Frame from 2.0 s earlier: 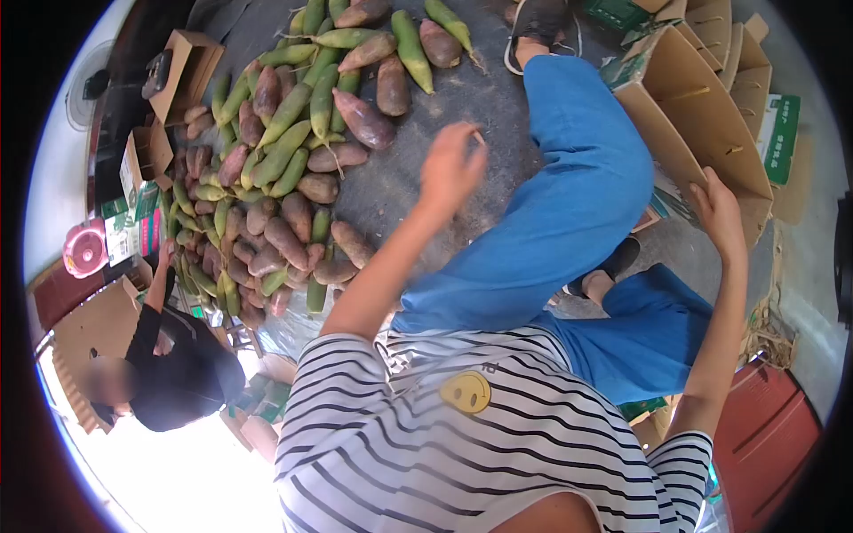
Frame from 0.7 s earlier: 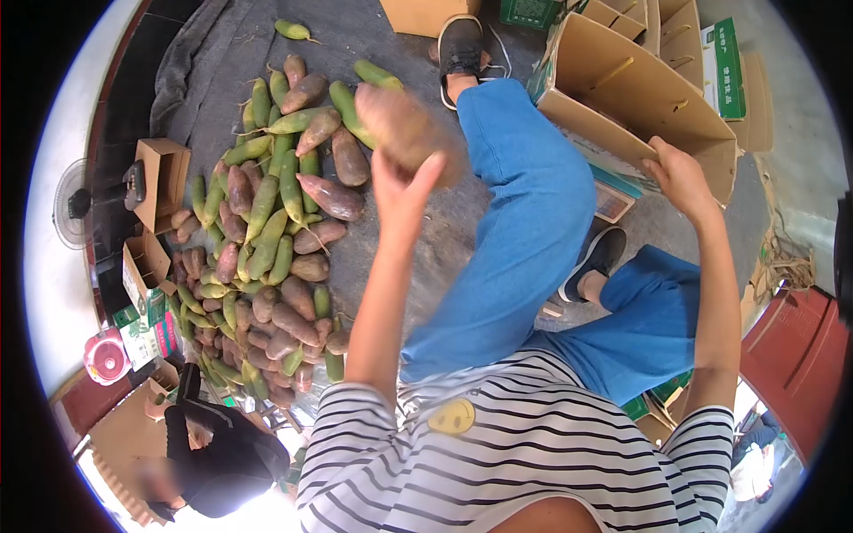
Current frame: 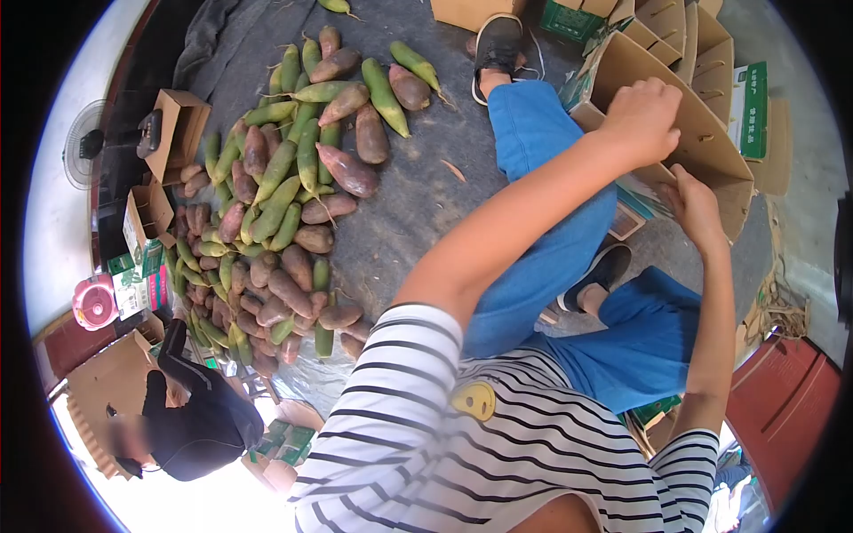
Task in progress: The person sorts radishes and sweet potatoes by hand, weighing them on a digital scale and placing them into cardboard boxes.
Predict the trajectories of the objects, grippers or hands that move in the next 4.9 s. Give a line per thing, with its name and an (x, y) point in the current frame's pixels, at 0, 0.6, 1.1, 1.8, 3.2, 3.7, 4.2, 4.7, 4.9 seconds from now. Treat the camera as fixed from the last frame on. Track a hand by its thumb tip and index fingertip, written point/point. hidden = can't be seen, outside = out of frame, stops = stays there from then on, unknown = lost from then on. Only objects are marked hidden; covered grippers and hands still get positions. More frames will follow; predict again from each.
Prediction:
green-printed cardboard box: (666, 127) (649, 122) (643, 115) (653, 124) (647, 133) (648, 138) (655, 128) (687, 150) (682, 150)
purple sweet potato: (348, 171) (348, 171) (359, 163) (393, 183) hidden hidden hidden hidden hidden
long brown sweet potato: (289, 293) (289, 293) (289, 293) (289, 293) (289, 293) (290, 290) (363, 247) (622, 104) (685, 160)
left hand: (672, 135)/(670, 99) (343, 176)/(321, 178) (349, 150)/(335, 160) (410, 186)/(380, 177) (347, 282)/(329, 275) (312, 293)/(292, 309) (360, 255)/(367, 263) (646, 160)/(626, 85) (601, 146)/(573, 88)

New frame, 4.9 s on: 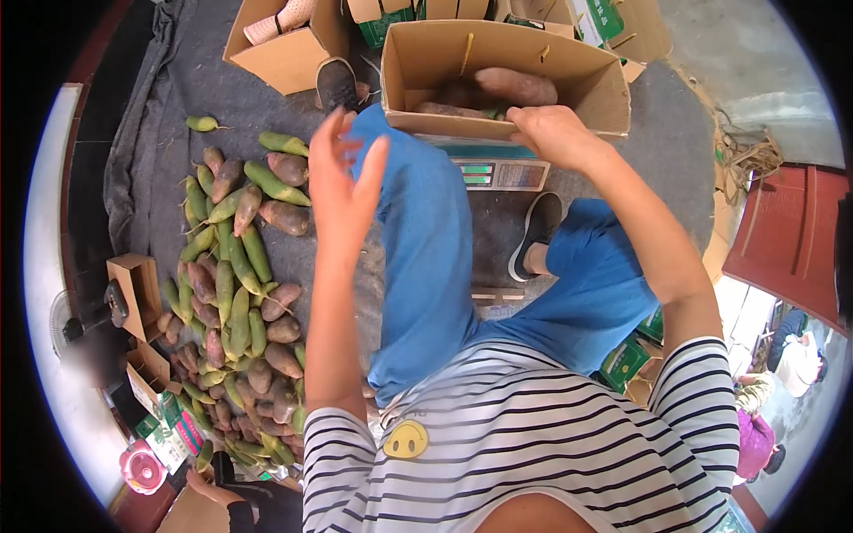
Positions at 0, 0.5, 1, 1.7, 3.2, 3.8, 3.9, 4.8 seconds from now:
green-printed cardboard box: (507, 80) (490, 98) (480, 88) (471, 83) (474, 92) (477, 90) stops
brown sweet potato: (336, 384) (336, 384) (337, 383) (293, 280) hidden hidden hidden hidden
reddish-brown sweet potato: (360, 387) (360, 387) (360, 387) hidden (350, 388) (335, 352) (333, 320) (317, 244)
brown sweet potato: (392, 384) (392, 384) (392, 384) (392, 384) (392, 384) (392, 384) (392, 384) (386, 358)
left hand: (386, 145)/(341, 115) (363, 391)/(350, 394) (331, 384)/(319, 395) (305, 281)/(280, 289) (360, 383)/(366, 391) (337, 353)/(353, 355) (359, 346)/(360, 353) (396, 354)/(378, 352)
right hand: (518, 135)/(523, 125) (514, 130)/(508, 108) (516, 128)/(516, 105) (516, 132)/(510, 109) (510, 133)/(509, 115) (510, 132)/(510, 111) (511, 133)/(513, 112) (506, 135)/(509, 121)

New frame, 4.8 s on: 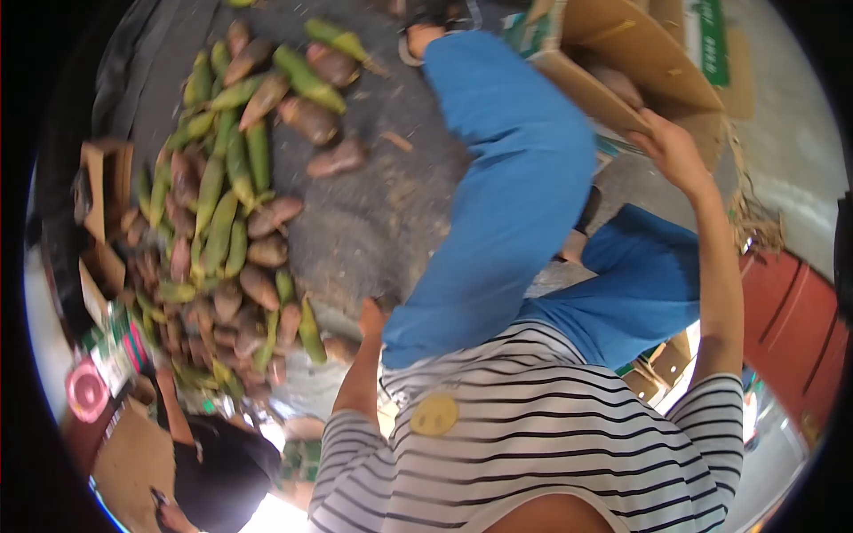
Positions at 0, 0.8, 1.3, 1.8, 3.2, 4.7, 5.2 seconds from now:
green-printed cardboard box: (626, 73) (656, 88) (674, 104) (696, 133) (647, 96) (678, 293) (722, 295)
green-printed cardboard box: hidden hidden hidden hidden hidden (776, 178) (769, 138)
brown sweet potato: (384, 306) (379, 187) (782, 118) hidden hidden hidden hidden
left hand: (395, 304)/(373, 297) (395, 190)/(349, 181) (705, 105)/(727, 20) (690, 110)/(688, 67) (573, 26)/(541, 8) (733, 244)/(721, 238) (622, 159)/(616, 140)
right hand: (636, 134)/(642, 123) (642, 144)/(651, 133) (651, 148)/(654, 136) (656, 160)/(662, 142) (770, 152)/(768, 147) (702, 338)/(703, 339) (732, 161)/(731, 150)

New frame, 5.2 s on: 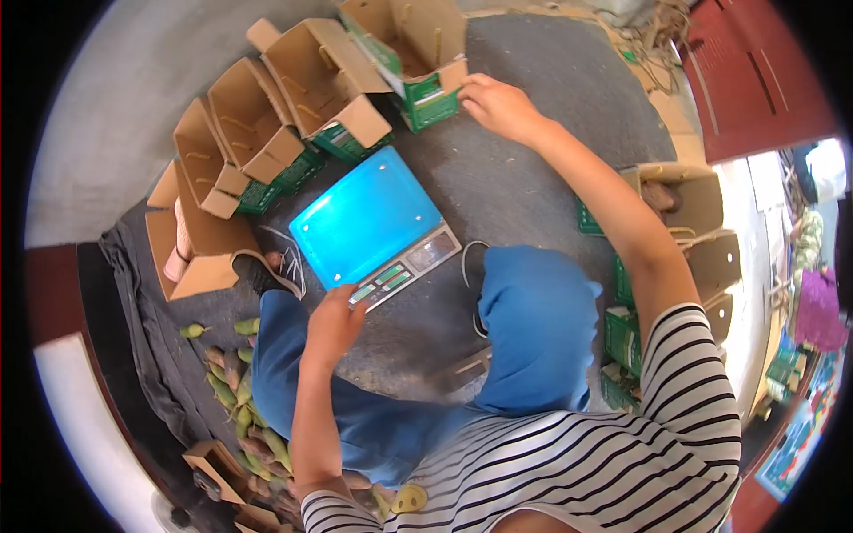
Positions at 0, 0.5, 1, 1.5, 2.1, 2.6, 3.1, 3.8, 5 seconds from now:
green-printed cardboard box: (411, 56) (396, 63) (467, 132) (435, 152) (194, 364) (238, 311) (266, 274) (275, 296) (268, 284)
left hand: (361, 302)/(353, 289) (359, 313)/(350, 292) (358, 312)/(349, 295) (344, 311)/(333, 292) (158, 369)/(158, 325) (301, 332)/(261, 296) (324, 300)/(294, 276) (337, 318)/(322, 305) (325, 301)/(287, 260)
right hand: (469, 104)/(461, 96) (436, 91)/(438, 82) (564, 158)/(585, 141) (554, 104)/(555, 82) (324, 220)/(306, 210) (422, 220)/(381, 224) (375, 217)/(333, 212) (253, 184)/(277, 166) (303, 181)/(289, 151)

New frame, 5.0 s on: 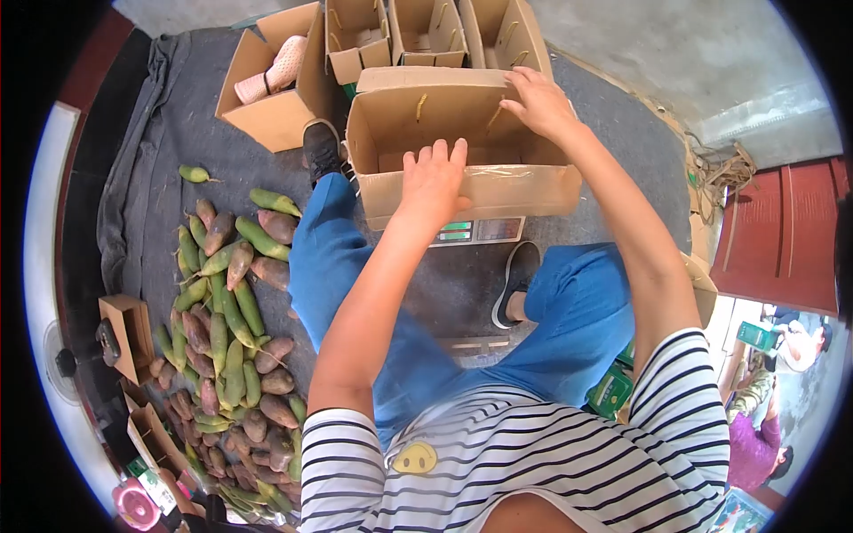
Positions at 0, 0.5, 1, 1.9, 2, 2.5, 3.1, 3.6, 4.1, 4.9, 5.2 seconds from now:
green-printed cardboard box: (464, 147) (444, 153) (435, 151) (462, 148) (465, 147) (471, 145) (477, 143) (477, 145) (475, 142) (439, 151) (423, 155)
reddish-brown sweet potato: hidden (263, 326) (299, 306) hidden hidden hidden (445, 137) hidden hidden hidden hidden
left hand: (460, 201)/(459, 145) (298, 201)/(274, 183) (318, 300)/(313, 276) (326, 293)/(314, 278) (329, 284)/(316, 268) (326, 299)/(300, 293) (436, 152)/(418, 105) (411, 150)/(396, 132) (398, 207)/(396, 182) (302, 397)/(288, 394) (247, 387)/(229, 382)
right hand: (505, 101)/(509, 74) (490, 193)/(480, 158) (482, 193)/(478, 169) (493, 191)/(491, 177) (494, 190)/(493, 178) (494, 187)/(494, 179) (496, 194)/(492, 184) (499, 189)/(498, 182) (492, 189)/(493, 171) (488, 189)/(483, 173) (486, 185)/(480, 170)

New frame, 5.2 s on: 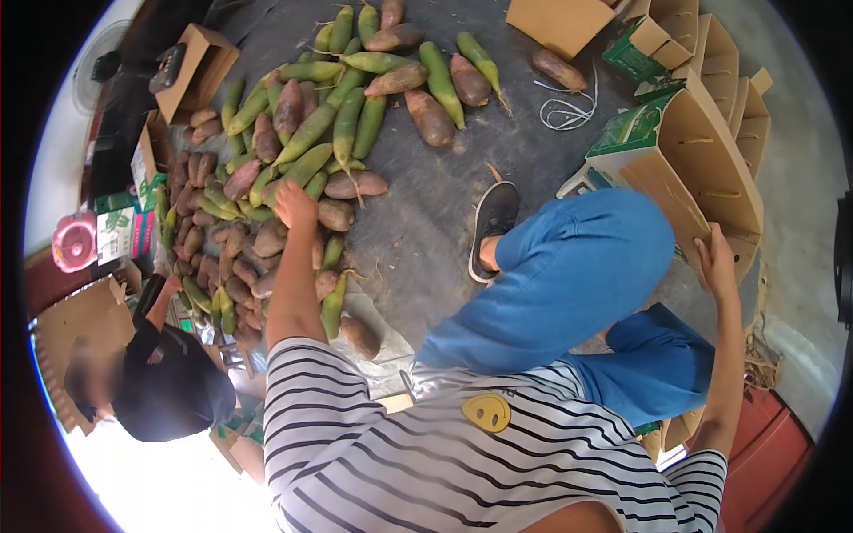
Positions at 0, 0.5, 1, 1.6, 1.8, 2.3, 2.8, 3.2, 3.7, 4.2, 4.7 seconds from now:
green radish: (307, 167) (310, 164) (474, 169) (480, 163) stops
long-rooted green radish: (346, 128) (346, 128) (346, 128) (370, 131) (415, 149) (525, 164) stops
pinkish sweet potato: (356, 185) (356, 185) (356, 185) (356, 185) (356, 185) (356, 185) (360, 185) (464, 153) (463, 146) stops
small green radish: (316, 187) (316, 187) (316, 187) (316, 187) (316, 187) (316, 187) (316, 187) (316, 187) (354, 181) (423, 180) (423, 180)
short brown sweet potato: (335, 215) (335, 215) (335, 215) (335, 215) (335, 215) (335, 215) (335, 215) (335, 215) (335, 215) (326, 208) (378, 202)
left hand: (306, 199)/(290, 182) (311, 193)/(291, 174) (436, 161)/(404, 144) (388, 155)/(379, 164) (429, 180)/(416, 183) (384, 186)/(375, 162) (380, 185)/(380, 175) (373, 174)/(361, 154) (358, 218)/(340, 207) (345, 199)/(324, 231) (398, 221)/(366, 211)

